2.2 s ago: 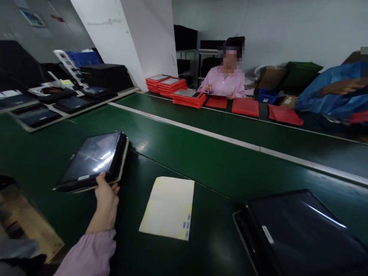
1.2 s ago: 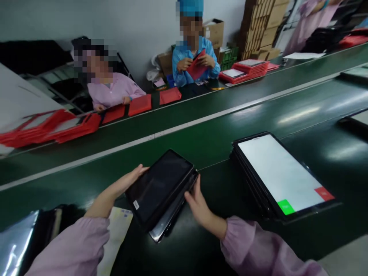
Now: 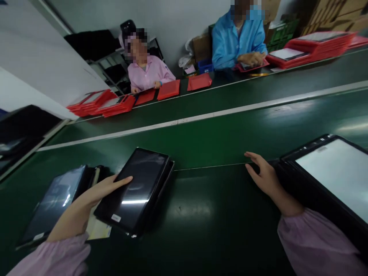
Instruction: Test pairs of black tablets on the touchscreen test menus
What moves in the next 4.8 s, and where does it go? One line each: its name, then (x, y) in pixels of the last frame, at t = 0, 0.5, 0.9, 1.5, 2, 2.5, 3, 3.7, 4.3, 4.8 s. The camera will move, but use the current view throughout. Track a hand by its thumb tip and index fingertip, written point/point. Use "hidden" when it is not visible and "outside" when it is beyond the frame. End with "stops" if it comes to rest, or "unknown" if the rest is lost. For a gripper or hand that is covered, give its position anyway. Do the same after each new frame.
black tablet with white label: (135, 189) (146, 194) (183, 210) (218, 215) (237, 218) (265, 212) (254, 199) (255, 186) stops
black tablet with white label: hidden hidden hidden hidden (193, 195) (173, 198) (198, 184) stops
left hand: (138, 176)/(132, 180) (140, 181)/(134, 187) (148, 187)/(162, 187) (194, 187)/(198, 185) (196, 190)/(197, 187) (163, 184)/(162, 182) (201, 177)/(197, 165) (209, 166)/(208, 160) (207, 166)/(202, 157) (169, 200)/(169, 193)
right hand: (244, 161)/(245, 152) (164, 203)/(170, 178) (195, 192)/(190, 189) (234, 199)/(231, 190) (253, 210)/(253, 193) (280, 186)/(276, 182) (266, 182)/(274, 162) (268, 177)/(275, 158) (292, 169)/(291, 145) (293, 181)/(287, 162)

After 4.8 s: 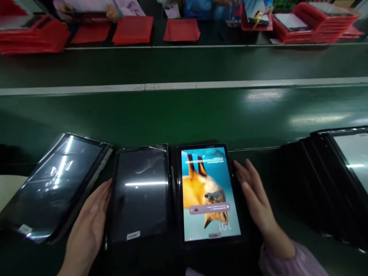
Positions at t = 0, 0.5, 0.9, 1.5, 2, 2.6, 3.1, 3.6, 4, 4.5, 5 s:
left hand: (103, 194)/(110, 183) (127, 178)/(124, 162) (140, 190)/(128, 159) (124, 185)/(122, 170) (125, 189)/(124, 171) (125, 185)/(124, 170) (122, 180)/(122, 170) stops
right hand: (245, 177)/(247, 156) (237, 170)/(239, 153) (240, 175)/(236, 177) (215, 198)/(211, 201) (219, 200)/(223, 215) (215, 151)/(210, 147) (211, 163)/(207, 159) (219, 182)/(210, 174) (188, 199)/(191, 203) (208, 189)/(201, 182) (211, 187)/(203, 186)

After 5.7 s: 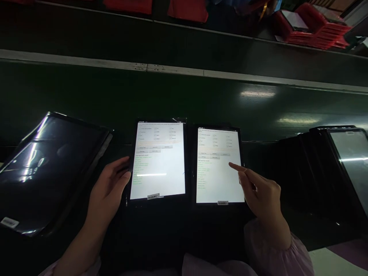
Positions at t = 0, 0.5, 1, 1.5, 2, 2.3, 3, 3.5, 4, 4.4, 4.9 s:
left hand: (132, 170)/(128, 158) (151, 191)/(132, 154) (134, 167)/(124, 150) (135, 188)/(130, 157) (134, 185)/(130, 157) (133, 183)/(128, 157) unknown
right hand: (240, 170)/(241, 189) (238, 197)/(237, 214) (232, 204)/(227, 220) (216, 207)/(215, 222) (211, 205)/(203, 208) (226, 182)/(218, 187) (241, 155)/(232, 165) (224, 172)/(217, 186) (244, 157)/(233, 162) (243, 157)/(232, 164) (199, 163)/(192, 157)

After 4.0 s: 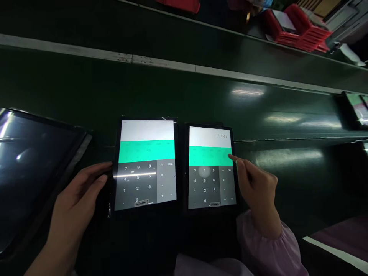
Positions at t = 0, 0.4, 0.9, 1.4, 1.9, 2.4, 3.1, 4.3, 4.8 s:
left hand: (106, 174)/(109, 165) (106, 174)/(110, 165) (120, 161)/(114, 144) (108, 162)/(110, 144) (121, 160)/(117, 138) (123, 161)/(119, 136) (117, 157)/(116, 137) (121, 132)/(118, 117) (119, 134)/(120, 117)
right hand: (237, 159)/(225, 163) (236, 158)/(224, 165) (191, 167)/(183, 159) (167, 154)/(164, 149) (145, 167)/(141, 159) (162, 155)/(160, 149) (191, 148)/(187, 147) (214, 158)/(200, 157) (214, 158)/(206, 161)

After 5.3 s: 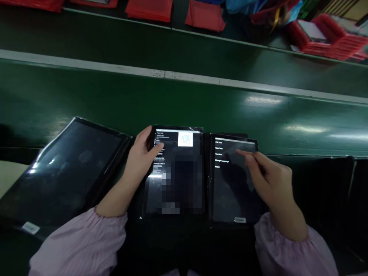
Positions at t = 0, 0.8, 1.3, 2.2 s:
right hand: (246, 153)/(236, 158) (247, 158)/(246, 178) (241, 163)/(238, 180) (237, 164)/(230, 175)

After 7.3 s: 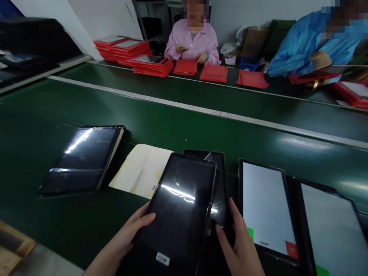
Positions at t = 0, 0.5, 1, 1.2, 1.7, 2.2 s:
black tablet with white label: (175, 215) (203, 209) (229, 204) (258, 209) (260, 207) (248, 208)
black tablet with white label: (214, 192) (206, 206) outside outside (339, 248) (317, 245)
right hand: (219, 221)/(224, 199) (207, 204)/(207, 196) outside outside outside/(347, 223) (351, 230)/outside

